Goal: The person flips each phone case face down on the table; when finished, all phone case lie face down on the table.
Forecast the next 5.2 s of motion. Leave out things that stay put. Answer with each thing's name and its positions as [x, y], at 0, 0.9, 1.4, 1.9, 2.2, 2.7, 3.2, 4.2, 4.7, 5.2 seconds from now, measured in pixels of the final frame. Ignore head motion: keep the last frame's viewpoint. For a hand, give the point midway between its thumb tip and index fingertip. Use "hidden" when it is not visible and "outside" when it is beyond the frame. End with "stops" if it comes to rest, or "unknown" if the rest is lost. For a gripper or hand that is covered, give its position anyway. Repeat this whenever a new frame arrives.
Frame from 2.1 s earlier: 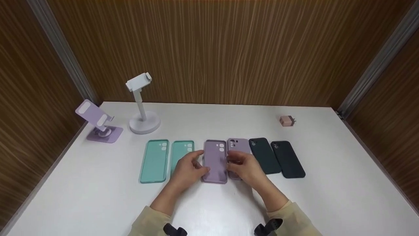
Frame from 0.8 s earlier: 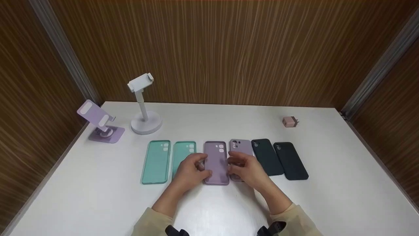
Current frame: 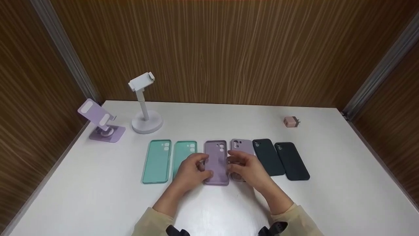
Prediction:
left hand: [214, 163] [214, 164] [216, 163] [217, 162] [218, 163] [220, 162] [222, 156] [219, 154] [216, 153] [210, 150]

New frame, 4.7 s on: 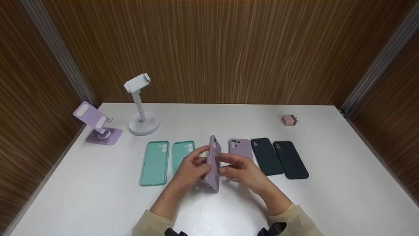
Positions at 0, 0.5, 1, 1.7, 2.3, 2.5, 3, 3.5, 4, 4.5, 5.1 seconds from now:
lavender phone case: [213, 163] [212, 158] [213, 154] [215, 153] [215, 154] [215, 154] [214, 155] [214, 157] [214, 157] [214, 159] [214, 161]
left hand: [214, 154] [208, 150] [207, 148] [208, 149] [208, 151] [208, 152] [208, 154] [208, 156] stops
right hand: [223, 160] [224, 159] [225, 159] [228, 155] stops

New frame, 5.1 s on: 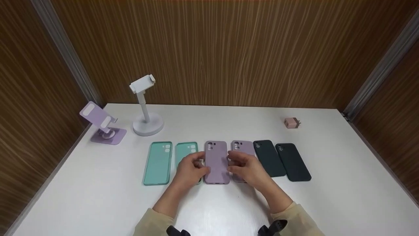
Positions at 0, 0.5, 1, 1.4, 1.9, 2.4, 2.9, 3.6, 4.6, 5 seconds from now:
left hand: [211, 159] [202, 152] [182, 159] [181, 161] [183, 163] [185, 164] stops
right hand: [232, 159] [231, 157] [213, 158] [201, 160] [202, 162] [202, 162] [202, 161] [202, 158] stops

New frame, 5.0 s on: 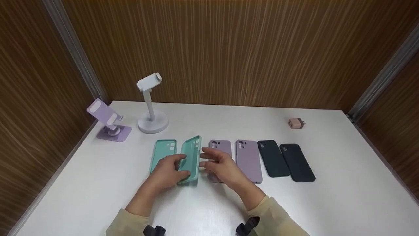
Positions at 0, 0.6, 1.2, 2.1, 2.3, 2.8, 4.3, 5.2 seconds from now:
mint green phone case: [190, 160] [192, 157] [189, 157] [186, 157] [186, 155] [188, 149] [190, 156] [190, 158]
left hand: [191, 162] [194, 153] [196, 149] [188, 148] [187, 146] [184, 143] [184, 150] [185, 153]
right hand: [205, 154] [204, 151] [199, 153] [196, 155] [196, 153] [201, 149] [204, 151] [206, 152]

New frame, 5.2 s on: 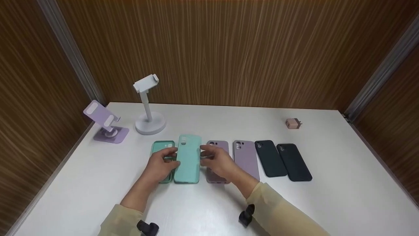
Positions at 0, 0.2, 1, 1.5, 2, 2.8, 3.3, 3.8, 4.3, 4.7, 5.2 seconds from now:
left hand: [182, 154] [182, 155] [182, 156] [170, 149] [153, 150] [156, 156] [158, 156] [158, 156] [161, 156] [165, 156] [166, 154]
right hand: [204, 152] [204, 152] [204, 153] [201, 150] [181, 152] [176, 156] [176, 156] [175, 156] [176, 150] [178, 148] [180, 148]

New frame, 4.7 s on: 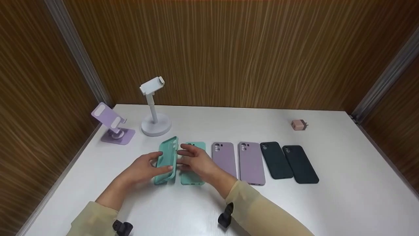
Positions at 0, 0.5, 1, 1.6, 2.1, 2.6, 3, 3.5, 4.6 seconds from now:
left hand: [170, 158] [172, 156] [173, 155] [172, 153] [171, 149] [165, 147] [162, 142] [159, 145] [160, 151]
right hand: [184, 150] [186, 150] [185, 149] [180, 151] [178, 152] [176, 153] [177, 152] [180, 150] [182, 152]

